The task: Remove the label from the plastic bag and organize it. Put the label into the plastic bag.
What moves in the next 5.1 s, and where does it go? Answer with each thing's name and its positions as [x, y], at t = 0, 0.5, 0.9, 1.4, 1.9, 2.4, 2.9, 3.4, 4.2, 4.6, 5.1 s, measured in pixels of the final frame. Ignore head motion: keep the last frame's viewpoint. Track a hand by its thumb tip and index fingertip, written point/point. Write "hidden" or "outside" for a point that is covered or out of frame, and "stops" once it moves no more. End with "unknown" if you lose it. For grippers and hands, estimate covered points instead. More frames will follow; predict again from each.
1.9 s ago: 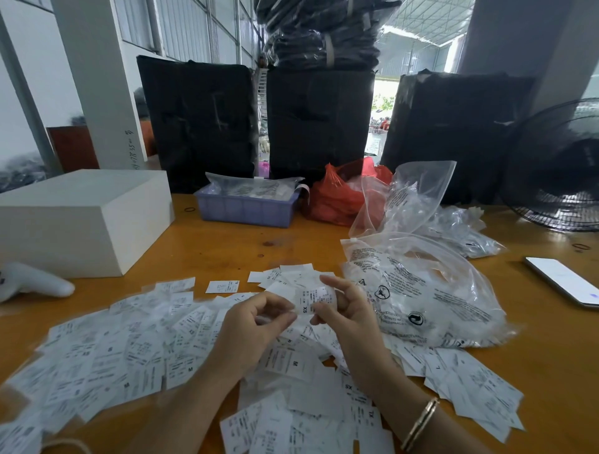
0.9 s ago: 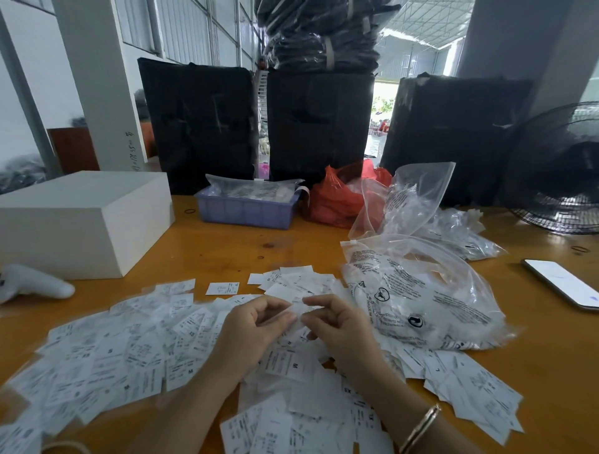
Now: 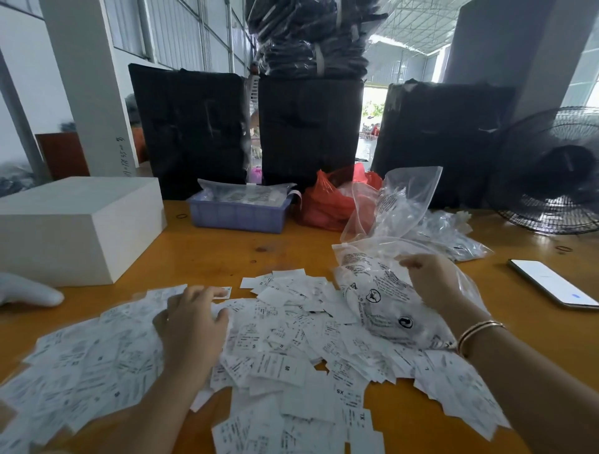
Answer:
white printed label: hidden hidden hidden hidden hidden hidden hidden hidden hidden [307, 308] [316, 295]
left hand: [225, 305]/[223, 290] [283, 327]/[292, 323] [283, 326]/[291, 322] [295, 315]/[287, 287] [262, 298]/[263, 298] [250, 296]/[254, 296] [255, 300]/[250, 293] [252, 302]/[254, 289] [255, 298]/[262, 291] [259, 296]/[262, 293] [281, 316]/[280, 308]
right hand: [417, 265]/[403, 261] [393, 282]/[400, 294] [393, 251]/[388, 264] [291, 316]/[291, 325] [305, 316]/[293, 310] [295, 327]/[287, 300] [308, 319]/[294, 304] [267, 369]/[270, 347] [296, 321]/[292, 313] [319, 301]/[313, 302] [322, 297]/[321, 295]

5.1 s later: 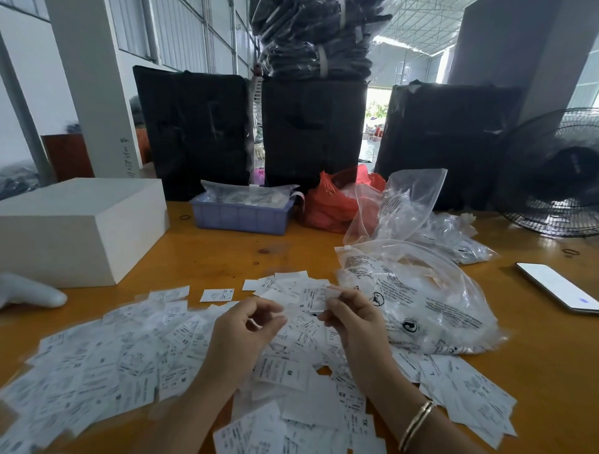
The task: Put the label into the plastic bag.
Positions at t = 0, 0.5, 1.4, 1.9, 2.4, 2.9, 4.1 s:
white printed label: [318, 299] [304, 308] [293, 323] hidden hidden hidden hidden
left hand: [283, 320]/[282, 312] [285, 324]/[285, 311] [285, 317]/[292, 309] [246, 296]/[249, 290] [251, 313]/[261, 302] [287, 335]/[297, 331] [282, 325]/[280, 319]
right hand: [325, 301]/[323, 299] [322, 306]/[317, 302] [297, 319]/[296, 316] [342, 285]/[334, 276] [400, 284]/[404, 291] [398, 284]/[404, 298] [297, 305]/[288, 311]

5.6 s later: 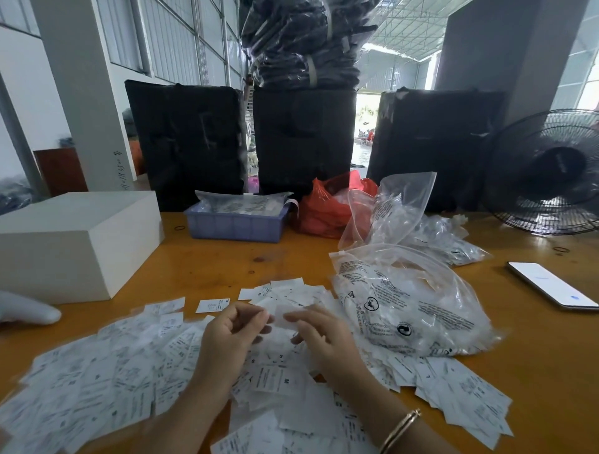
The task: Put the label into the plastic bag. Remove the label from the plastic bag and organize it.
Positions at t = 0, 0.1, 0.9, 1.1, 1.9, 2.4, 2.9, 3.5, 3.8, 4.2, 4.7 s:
white printed label: [282, 318] [279, 323] [300, 310] [296, 313] [293, 312] [313, 306] [289, 326] [303, 309] [305, 310] [304, 309] [289, 322]
left hand: [265, 315]/[265, 314] [264, 313]/[262, 312] [270, 322]/[270, 316] [270, 317]/[270, 314] [268, 317]/[271, 315] [274, 325]/[271, 319] [278, 324]/[276, 317] [271, 315]/[273, 314] [272, 315]/[274, 312] [270, 319]/[271, 313] [273, 319]/[269, 313]
right hand: [293, 319]/[279, 315] [275, 331]/[268, 326] [305, 313]/[302, 290] [308, 314]/[302, 306] [310, 320]/[290, 309] [306, 310]/[306, 309] [292, 315]/[296, 329] [301, 309]/[301, 309] [301, 310]/[302, 310] [303, 310]/[303, 310] [291, 321]/[292, 320]

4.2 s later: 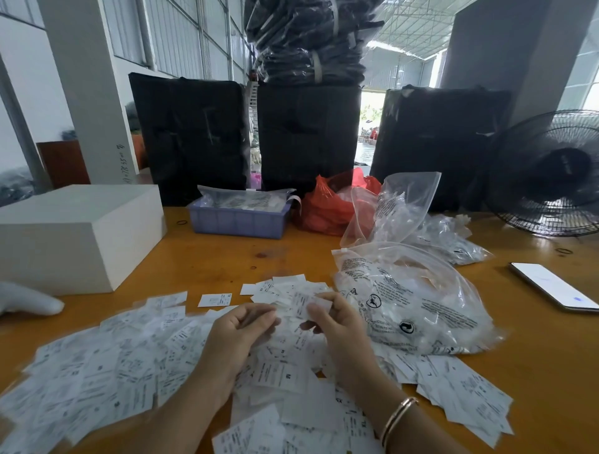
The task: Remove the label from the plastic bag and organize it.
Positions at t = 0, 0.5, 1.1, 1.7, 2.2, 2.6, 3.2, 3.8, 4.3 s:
white printed label: [307, 305] [292, 318] [299, 315] [301, 314] [302, 315] [303, 310] [291, 321] [288, 315] [281, 318]
left hand: [273, 315]/[274, 308] [275, 315]/[272, 308] [275, 317]/[273, 306] [275, 315]/[272, 301] [273, 313]/[274, 305] [271, 308]/[274, 305] [271, 308]/[277, 310] [274, 314]/[271, 300] [284, 321]/[279, 302]
right hand: [306, 306]/[306, 306] [293, 316]/[294, 315] [298, 314]/[296, 312] [298, 313]/[299, 312] [298, 314]/[296, 312] [301, 310]/[299, 310] [291, 318]/[291, 321] [302, 314]/[300, 317] [294, 323]/[286, 315]

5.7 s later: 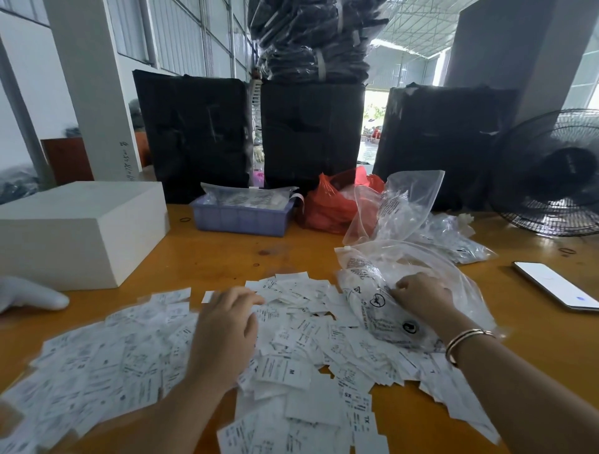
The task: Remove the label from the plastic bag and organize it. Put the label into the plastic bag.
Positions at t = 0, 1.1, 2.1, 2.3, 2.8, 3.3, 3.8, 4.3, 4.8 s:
white printed label: hidden hidden [309, 311] [312, 310] [313, 316] [330, 292] [316, 299] [303, 328] [315, 290]
left hand: [252, 315]/[261, 301] [280, 311]/[283, 298] [267, 298]/[274, 295] [271, 298]/[273, 298] [271, 302]/[272, 301] [287, 315]/[289, 315] [292, 313]/[306, 313] [298, 335]/[301, 324] [296, 323]/[297, 318]
right hand: [392, 288]/[399, 297] [300, 304]/[290, 328] [317, 303]/[314, 309] [316, 307]/[310, 303] [320, 317]/[298, 316] [324, 300]/[316, 290] [297, 341]/[291, 346] [307, 310]/[312, 335] [302, 303]/[298, 301]

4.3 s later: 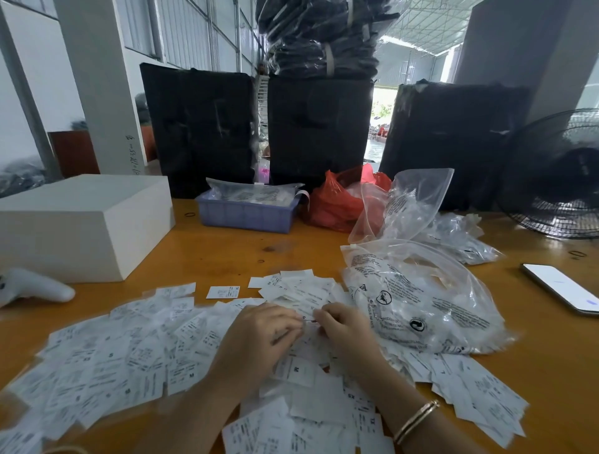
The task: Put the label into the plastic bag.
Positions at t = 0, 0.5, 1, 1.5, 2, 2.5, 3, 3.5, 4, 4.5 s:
white printed label: [309, 326] [322, 288] [317, 293] [322, 293] [318, 293] [322, 291] [306, 300] [289, 332] hidden hidden
left hand: [303, 333]/[307, 322] [302, 321]/[303, 315] [301, 319]/[302, 317] [296, 314]/[302, 316] [295, 313]/[297, 311] [294, 309]/[294, 306] [295, 313]/[295, 306] [296, 311]/[299, 310] [243, 291]/[237, 284] [286, 330]/[294, 324]
right hand: [313, 308]/[317, 333] [308, 301]/[304, 299] [303, 308]/[301, 311] [310, 309]/[308, 311] [308, 308]/[305, 313] [311, 307]/[308, 311] [302, 315]/[302, 318] [299, 314]/[295, 315] [381, 259]/[371, 249] [400, 287]/[408, 299]

